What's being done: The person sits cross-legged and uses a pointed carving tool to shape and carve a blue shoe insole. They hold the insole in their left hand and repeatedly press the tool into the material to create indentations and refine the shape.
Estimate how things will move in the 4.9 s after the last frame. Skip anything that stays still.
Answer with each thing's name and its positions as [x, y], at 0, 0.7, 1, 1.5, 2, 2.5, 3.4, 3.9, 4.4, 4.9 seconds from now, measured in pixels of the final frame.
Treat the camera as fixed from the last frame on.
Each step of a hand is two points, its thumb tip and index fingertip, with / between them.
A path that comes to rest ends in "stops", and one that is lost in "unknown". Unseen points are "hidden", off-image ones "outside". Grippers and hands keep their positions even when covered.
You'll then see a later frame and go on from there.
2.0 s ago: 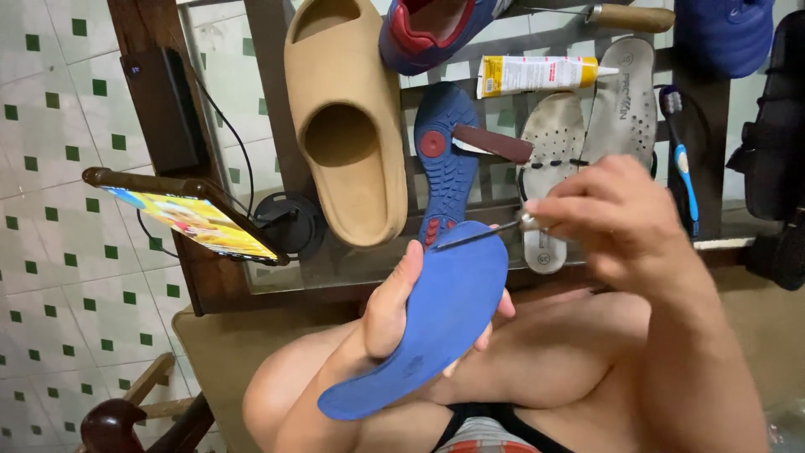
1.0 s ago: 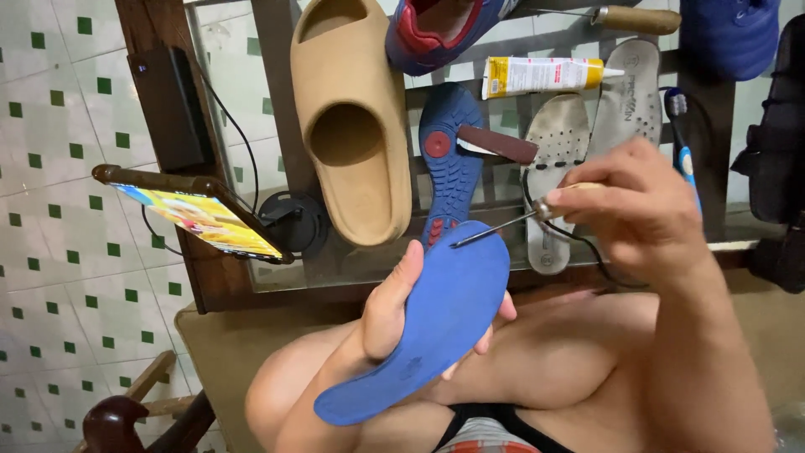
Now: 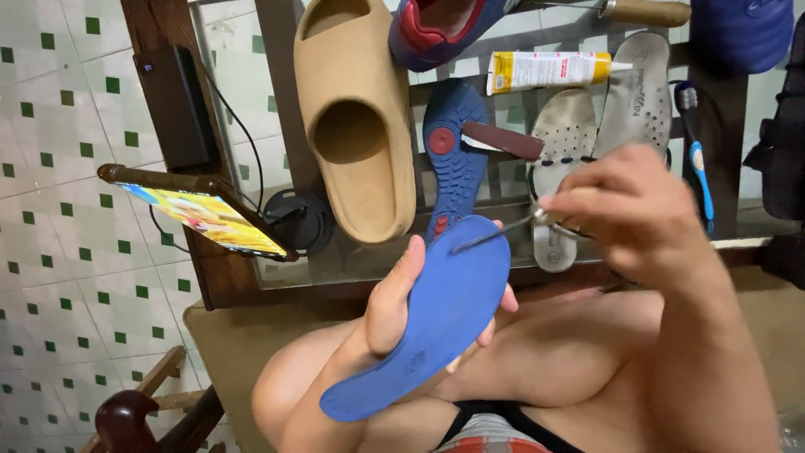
plain blue insole: [436, 325] [437, 324] [444, 319] [448, 318] [444, 327] [444, 324] [443, 321] [388, 316] [315, 293] [313, 302]
wooden-handled carving tool with dark shaft: [538, 216] [544, 206] [543, 208] [542, 208] [533, 214] [516, 220] [535, 205] [613, 131] [633, 111] [637, 112]
left hand: [413, 234]/[496, 224] [409, 238]/[496, 258] [406, 246]/[476, 209] [386, 270]/[452, 198] [384, 280]/[445, 199] [386, 280]/[445, 201] [375, 274]/[441, 201] [395, 329]/[369, 212] [331, 283]/[288, 232] [323, 314]/[283, 241]
right hand: [579, 224]/[547, 206] [587, 214]/[555, 196] [585, 225]/[552, 193] [584, 230]/[554, 195] [565, 225]/[544, 202] [550, 230]/[528, 208] [573, 221]/[546, 194] [624, 159]/[631, 120] [634, 141]/[641, 115] [638, 144]/[645, 114]

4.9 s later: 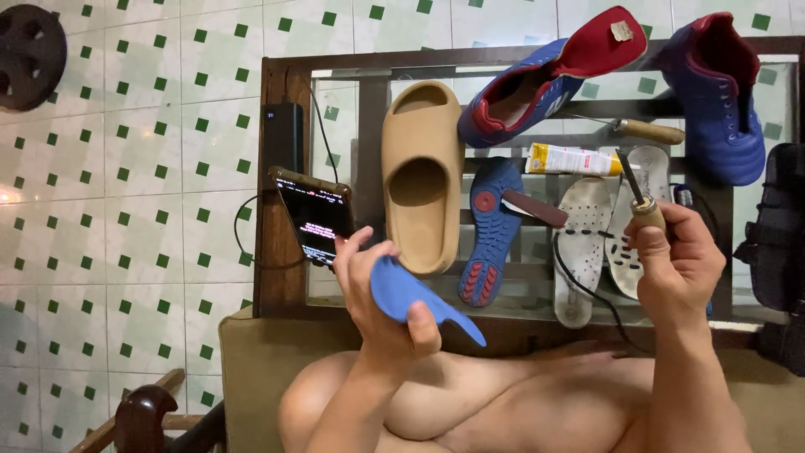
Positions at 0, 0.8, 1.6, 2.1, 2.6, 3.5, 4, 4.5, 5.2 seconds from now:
plain blue insole: [413, 294] [460, 341] [455, 346] [416, 301] [433, 329] [459, 337] [476, 338] [448, 332] [446, 321]
wooden-handled carving tool with dark shaft: [643, 205] [627, 216] [627, 217] [627, 217] [628, 218] [551, 270] [569, 252] [558, 263] [541, 283]
left hand: [422, 302]/[395, 248] [471, 364]/[463, 287] [471, 375]/[459, 297] [410, 303]/[397, 250] [442, 333]/[425, 270] [426, 267]/[478, 247] [453, 281]/[534, 309] [438, 272]/[505, 308] [433, 273]/[490, 303]
right hand: [644, 228]/[649, 208] [631, 237]/[637, 214] [631, 238]/[638, 215] [633, 237]/[638, 216] [633, 239]/[639, 217] [571, 283]/[566, 255] [590, 261]/[581, 234] [580, 265]/[558, 245] [558, 277]/[544, 265]

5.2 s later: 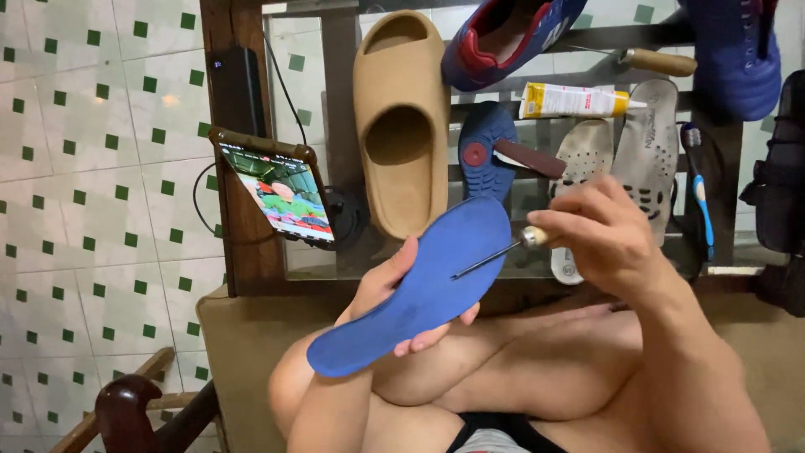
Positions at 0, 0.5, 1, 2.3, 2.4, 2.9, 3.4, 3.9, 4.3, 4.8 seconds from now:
plain blue insole: [425, 289] [428, 287] [430, 285] [434, 280] [434, 285] [434, 282] [435, 287] [427, 287] [439, 298] [437, 296]
wooden-handled carving tool with dark shaft: [527, 239] [554, 221] [546, 224] [547, 204] [513, 232] [542, 196] [542, 203] [604, 188] [548, 205] [526, 221]
left hand: [408, 237]/[472, 266] [398, 242]/[469, 269] [400, 238]/[474, 265] [402, 235]/[477, 253] [398, 223]/[461, 288] [398, 219]/[464, 289] [401, 225]/[464, 301] [398, 238]/[472, 265] [414, 242]/[484, 292] [412, 241]/[483, 285]
right hand: [545, 231]/[530, 219] [575, 211]/[559, 200] [562, 219]/[548, 204] [576, 196]/[555, 182] [538, 214]/[518, 215] [563, 183]/[546, 184] [559, 187]/[544, 191] [623, 193]/[618, 170] [566, 192]/[554, 191] [548, 207]/[534, 201]

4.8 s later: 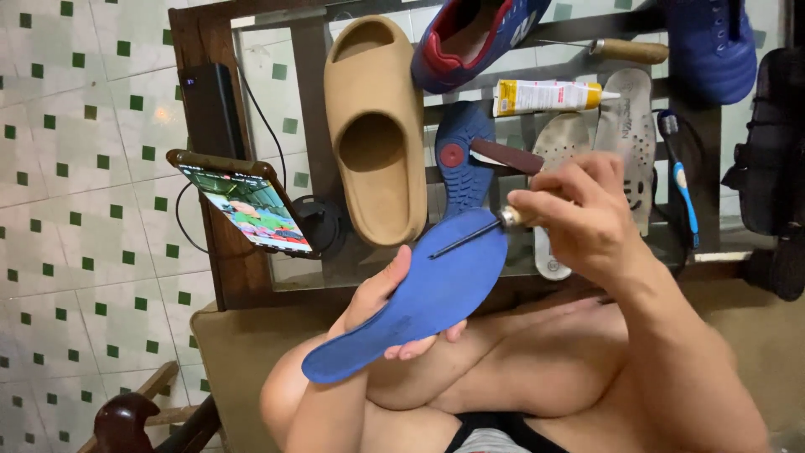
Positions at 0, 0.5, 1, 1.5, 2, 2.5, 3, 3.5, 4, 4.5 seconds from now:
wooden-handled carving tool with dark shaft: [506, 219] [521, 204] [524, 192] [516, 203] [501, 213] [525, 205] [528, 214] [516, 231] [532, 204] [501, 230]
left hand: [394, 246]/[467, 286] [387, 241]/[447, 312] [390, 236]/[451, 326] [389, 235]/[447, 320] [384, 239]/[446, 314] [371, 236]/[436, 308] [379, 249]/[451, 266] [381, 245]/[449, 270] [378, 247]/[445, 267] [376, 236]/[442, 310]
right hand: [527, 204]/[512, 198] [542, 181]/[517, 192] [543, 172]/[526, 183] [540, 180]/[517, 191] [528, 185]/[506, 202] [546, 188]/[523, 198] [541, 195]/[529, 201] [527, 213]/[514, 215] [554, 188]/[537, 190] [524, 206]/[500, 216]

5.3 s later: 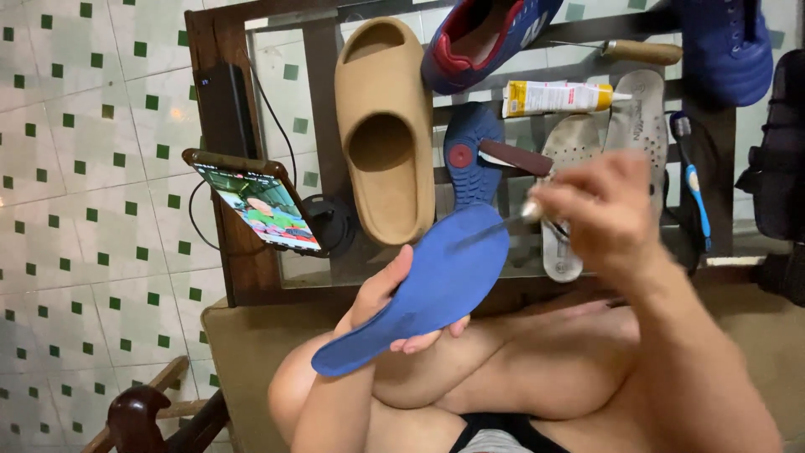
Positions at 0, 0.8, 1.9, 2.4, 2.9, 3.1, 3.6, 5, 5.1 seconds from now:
plain blue insole: [424, 292] [426, 294] [426, 339] [462, 309] [441, 308] [439, 310] [435, 302] [444, 309] [451, 310]
wooden-handled carving tool with dark shaft: [528, 211] [536, 191] [531, 231] [520, 226] [524, 239] [533, 233] [532, 221] [511, 239] [524, 223]
left hand: [399, 248]/[468, 271] [398, 250]/[466, 277] [510, 336]/[440, 292] [443, 301]/[507, 272] [419, 292]/[476, 237] [415, 295]/[480, 239] [415, 284]/[470, 225] [432, 287]/[485, 245] [434, 286]/[486, 244]
right hand: [542, 193]/[532, 197] [559, 177]/[539, 174] [547, 248]/[523, 237] [545, 240]/[534, 215] [547, 233]/[538, 217] [550, 223]/[541, 209] [548, 209]/[538, 199] [519, 215]/[517, 210] [537, 203]/[533, 194]

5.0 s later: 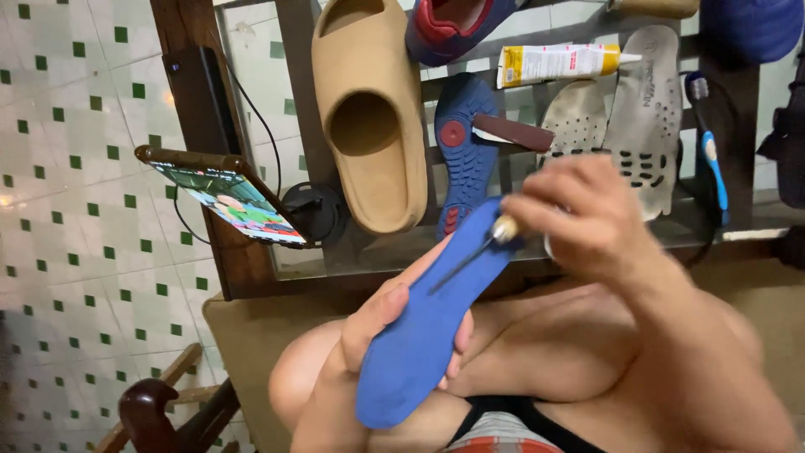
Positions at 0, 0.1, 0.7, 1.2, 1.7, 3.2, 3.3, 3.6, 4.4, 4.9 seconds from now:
plain blue insole: [425, 315] [433, 315] [438, 313] [438, 308] [439, 305] [438, 306] stops
wooden-handled carving tool with dark shaft: [502, 230] [515, 213] [497, 225] [507, 208] [495, 220] [503, 202] [512, 197] [511, 195] [503, 200] [491, 217]
left hand: [406, 294]/[471, 239] [410, 292]/[473, 238] [402, 281]/[470, 231] [395, 282]/[466, 230] [394, 288]/[461, 225] [396, 284]/[463, 221] [389, 285]/[460, 225] stops
right hand: [510, 204]/[507, 199] [529, 190]/[523, 181] [512, 198]/[503, 194] [537, 179]/[515, 175] [513, 192]/[502, 189] [518, 178]/[509, 174] [525, 179]/[518, 171] [532, 170]/[519, 167] [515, 178]/[510, 171] [507, 191]/[498, 187]

